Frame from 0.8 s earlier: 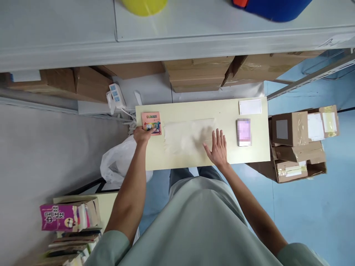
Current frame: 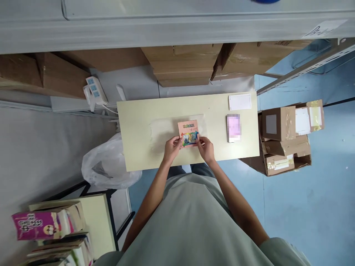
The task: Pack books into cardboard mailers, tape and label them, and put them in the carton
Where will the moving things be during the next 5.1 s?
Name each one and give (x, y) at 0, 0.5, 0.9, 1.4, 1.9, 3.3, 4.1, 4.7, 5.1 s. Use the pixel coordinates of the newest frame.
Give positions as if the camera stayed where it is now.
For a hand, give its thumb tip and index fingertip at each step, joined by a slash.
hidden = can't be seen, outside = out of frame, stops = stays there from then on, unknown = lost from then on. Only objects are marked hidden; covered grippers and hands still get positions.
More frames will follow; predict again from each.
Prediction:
small pink picture book: (189, 133) (187, 133) (187, 133) (186, 133) (183, 134) (175, 137) (168, 132) (168, 134) (165, 133)
translucent wrapping sheet: (172, 132) (172, 132) (174, 132) (170, 132) (172, 132) (165, 137) (163, 134) (164, 134) (162, 132)
left hand: (185, 137)/(183, 139) (182, 137)/(181, 138) (182, 136)/(180, 137) (179, 136)/(178, 137) (183, 140)/(180, 136) (175, 148)/(177, 146) (160, 143)/(158, 134) (159, 140)/(153, 131) (157, 137)/(158, 138)
right hand: (196, 138)/(195, 140) (195, 137)/(195, 140) (206, 132)/(209, 130) (195, 133)/(195, 131) (186, 133)/(184, 129) (176, 123)/(179, 122) (174, 126)/(174, 117) (176, 140)/(178, 135) (173, 140)/(174, 132)

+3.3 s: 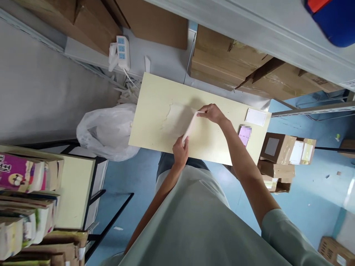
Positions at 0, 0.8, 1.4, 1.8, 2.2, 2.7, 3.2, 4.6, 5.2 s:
small pink picture book: (190, 127) (184, 120) (183, 122) (180, 121) (159, 104) (157, 101) stops
translucent wrapping sheet: (185, 123) (181, 120) (181, 121) (179, 119) (159, 103) stops
left hand: (187, 137)/(187, 137) (173, 128)/(174, 118) (173, 125)/(169, 114) (172, 121)/(172, 123) (150, 104)/(151, 106) (129, 115)/(133, 113) (56, 198)/(63, 195) outside outside
right hand: (196, 114)/(198, 115) (192, 117)/(194, 108) (188, 131)/(190, 126) (185, 130)/(188, 123) (166, 113)/(168, 105) (152, 116)/(154, 111) (102, 179)/(106, 168) outside outside

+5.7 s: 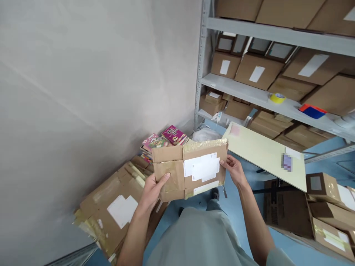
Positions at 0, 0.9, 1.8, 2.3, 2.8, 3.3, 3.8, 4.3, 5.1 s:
cardboard mailer with white labels: (190, 169) (279, 149) (270, 128) (272, 129) (274, 126) (269, 129) (269, 131) (267, 134) (262, 138)
left hand: (170, 173)/(170, 170) (261, 147)/(251, 144) (256, 131)/(256, 127) (260, 126)/(254, 125) (265, 126)/(259, 123) (260, 128)/(258, 129) (261, 129)/(259, 129) (259, 131)/(258, 130) (257, 134)/(255, 129)
right hand: (221, 160)/(220, 158) (290, 160)/(286, 162) (275, 138)/(274, 138) (279, 139)/(281, 137) (281, 134)/(280, 130) (279, 133)/(276, 134) (278, 134)/(279, 134) (277, 136)/(278, 137) (271, 141)/(274, 140)

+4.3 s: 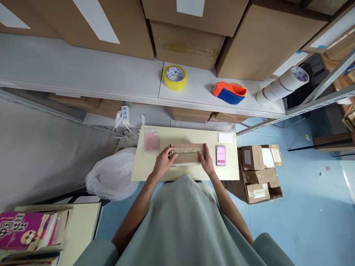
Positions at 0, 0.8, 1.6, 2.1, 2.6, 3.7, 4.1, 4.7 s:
orange and blue tape dispenser: (229, 92) (229, 92) (229, 92) (229, 92) (226, 94) (189, 152) (180, 160) (178, 171)
left hand: (176, 154)/(176, 150) (178, 153)/(175, 142) (177, 149)/(175, 140) (167, 107)/(164, 95) (159, 122)/(158, 113) (160, 154)/(163, 155) (152, 160)/(155, 162) (154, 167)/(157, 156)
right hand: (201, 151)/(205, 143) (197, 156)/(203, 146) (199, 151)/(207, 141) (186, 97)/(194, 76) (221, 95)/(229, 90) (187, 161)/(190, 153) (175, 171)/(181, 157) (174, 177)/(185, 166)

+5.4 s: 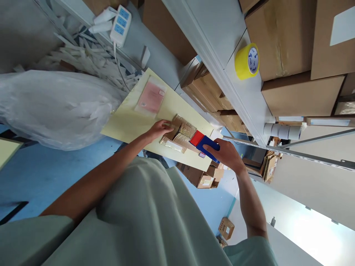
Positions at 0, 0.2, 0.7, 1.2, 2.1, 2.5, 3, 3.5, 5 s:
cardboard mailer with white labels: (181, 134) (180, 133) (184, 136) (186, 137) (191, 141) stops
orange and blue tape dispenser: (205, 145) (202, 143) (201, 144) (205, 148) (200, 149) (198, 147) (212, 156) (212, 156) (215, 146)
left hand: (175, 130)/(171, 124) (176, 129)/(172, 124) (175, 137)/(177, 126) (181, 140)/(185, 133) (185, 138)/(182, 133) (180, 131)/(177, 132) (173, 125)/(170, 125) (174, 125)/(171, 124) (193, 125)/(192, 118)
right hand: (204, 145)/(212, 150) (201, 143)/(209, 147) (200, 144)/(208, 148) (204, 149)/(212, 152) (201, 149)/(202, 148) (200, 147)/(200, 148) (212, 156)/(215, 161) (213, 157)/(213, 159) (217, 149)/(217, 150)

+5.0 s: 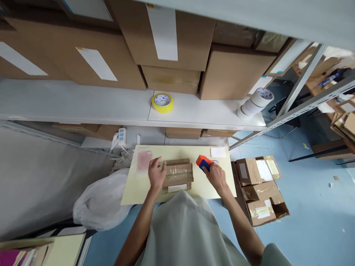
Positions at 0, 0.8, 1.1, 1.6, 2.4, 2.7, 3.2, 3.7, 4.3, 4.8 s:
cardboard mailer with white labels: (178, 175) (178, 175) (178, 175) (177, 173) (181, 159) (181, 165) (181, 162) (179, 172) (180, 172) (180, 168)
orange and blue tape dispenser: (206, 163) (202, 113) stops
left hand: (164, 161)/(163, 157) (171, 142)/(174, 135) (157, 170)/(157, 167) (166, 175)/(164, 175) (162, 175)/(167, 172) (162, 178)/(166, 173) (163, 161)/(163, 157) (166, 173)/(164, 173) (169, 177)/(171, 170) (176, 183)/(177, 157)
right hand: (205, 167)/(210, 166) (205, 118)/(206, 110) (197, 155)/(200, 150) (187, 173)/(192, 171) (197, 174)/(195, 171) (198, 177)/(196, 175) (197, 162)/(198, 159) (196, 170)/(196, 172) (192, 172)/(195, 168) (185, 174)/(185, 169)

